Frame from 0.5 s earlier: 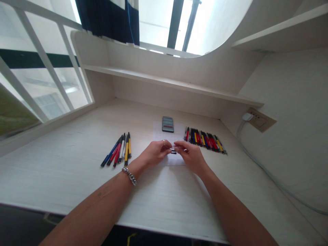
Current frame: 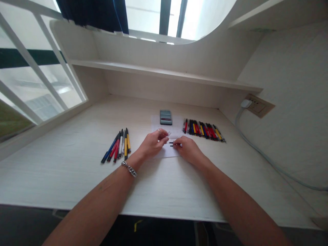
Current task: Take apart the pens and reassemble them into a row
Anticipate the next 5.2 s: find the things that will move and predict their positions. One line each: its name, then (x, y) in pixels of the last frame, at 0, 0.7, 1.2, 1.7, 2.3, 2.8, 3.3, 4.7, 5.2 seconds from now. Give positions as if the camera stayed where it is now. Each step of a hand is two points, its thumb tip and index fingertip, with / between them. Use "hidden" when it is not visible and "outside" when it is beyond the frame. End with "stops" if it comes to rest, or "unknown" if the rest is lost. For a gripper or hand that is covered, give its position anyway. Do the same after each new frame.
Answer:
thin black pen refill: (172, 146) (172, 146) (172, 146) (172, 146) (172, 146) (176, 143) (181, 134) (172, 139) (172, 135)
right hand: (176, 146)/(173, 146) (180, 137)/(177, 137) (176, 139)/(173, 138) (178, 138)/(174, 134) (182, 142)/(179, 140) (181, 143)/(179, 144) (185, 135)/(182, 134) (180, 133)/(176, 135) (176, 142)/(174, 141)

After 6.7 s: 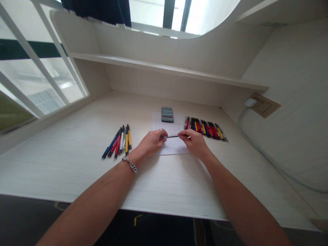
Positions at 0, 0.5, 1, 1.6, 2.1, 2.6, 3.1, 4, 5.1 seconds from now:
silver pen: (180, 135) (183, 135) (185, 134) (192, 132) (189, 133) (180, 136) (175, 137) stops
right hand: (181, 136)/(178, 135) (181, 135)/(178, 131) (184, 134)/(182, 133) (190, 133)/(187, 130) (188, 134)/(184, 132) (183, 136)/(180, 135) (181, 137)/(179, 136) (181, 139)/(181, 135) (181, 137)/(181, 143)

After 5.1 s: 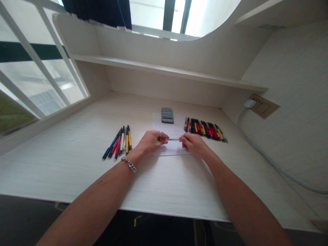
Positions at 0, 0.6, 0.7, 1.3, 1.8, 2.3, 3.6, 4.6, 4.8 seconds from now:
silver pen: (173, 139) (173, 139) (173, 140) (173, 138) (173, 137) (178, 139) (203, 135) (198, 138) (199, 133)
left hand: (167, 142)/(170, 139) (167, 141)/(169, 138) (167, 141)/(169, 138) (171, 139)/(172, 134) (170, 136)/(170, 134) (174, 143)/(176, 136) (168, 139)/(169, 138) (158, 137)/(162, 134) (161, 138)/(163, 136)
right hand: (181, 138)/(181, 144) (180, 139)/(180, 144) (179, 140)/(178, 143) (178, 140)/(175, 139) (179, 141)/(175, 140) (176, 141)/(174, 140) (216, 116)/(209, 131) (207, 118)/(198, 129) (212, 118)/(199, 129)

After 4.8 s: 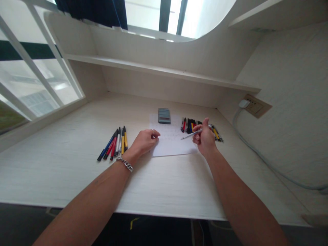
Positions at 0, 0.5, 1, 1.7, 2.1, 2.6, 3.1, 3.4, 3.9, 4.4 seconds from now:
silver pen: (195, 133) (195, 132) (191, 131) (191, 132) (189, 133) (188, 133) (188, 133) (188, 133) (187, 133) (190, 132)
left hand: (158, 139)/(160, 136) (162, 144)/(164, 140) stops
right hand: (207, 118)/(196, 129) (185, 129)/(188, 133) (179, 132)/(181, 137) (179, 133)/(180, 135) (178, 135)/(179, 135) (178, 136)/(177, 137) (180, 136)/(178, 138) (180, 136)/(179, 138) (178, 136)/(178, 137) (178, 134)/(179, 135)

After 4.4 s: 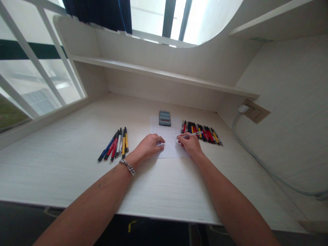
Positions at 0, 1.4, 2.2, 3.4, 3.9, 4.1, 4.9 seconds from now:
silver pen: (190, 135) (174, 141) (171, 136) (168, 137) (172, 134) (191, 125) (225, 137)
left hand: (164, 147)/(165, 143) (167, 143)/(166, 142) (166, 135)/(163, 132) (171, 140)/(169, 144) (171, 140)/(170, 145) (171, 145)/(171, 149) (171, 149)/(172, 150)
right hand: (179, 137)/(179, 138) (183, 131)/(178, 136) (180, 132)/(175, 138) (170, 146)/(170, 143) (175, 143)/(174, 140) (191, 133)/(191, 131) (225, 140)/(224, 140)

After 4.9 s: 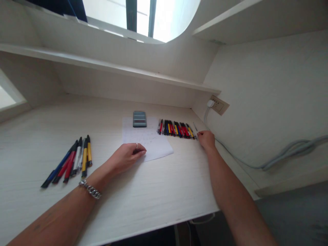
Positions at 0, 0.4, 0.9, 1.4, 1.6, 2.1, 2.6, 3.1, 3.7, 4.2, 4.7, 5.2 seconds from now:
red pen with black grip: (70, 166) (70, 166) (70, 166) (70, 166) (70, 166) (70, 166) (67, 167) (65, 168) (67, 147) (136, 144) (143, 142) (141, 145)
left hand: (145, 152)/(147, 153) (145, 152)/(147, 154) (145, 152)/(147, 153) (144, 152)/(146, 153) (143, 151)/(146, 153) (134, 145)/(136, 145) (90, 135)/(90, 137) (77, 150)/(71, 156) (77, 138)/(76, 143) (138, 145)/(138, 144) (138, 144)/(140, 143) (132, 149)/(133, 142)
right hand: (199, 133)/(198, 133) (197, 134)/(196, 135) (196, 134)/(196, 135) (197, 132)/(198, 131) (189, 128)/(187, 126) (144, 148)/(142, 149) (144, 152)/(142, 153) (144, 153)/(142, 153) (143, 152)/(142, 154) (152, 142)/(150, 144) (152, 142)/(149, 141) (157, 142)/(154, 138)

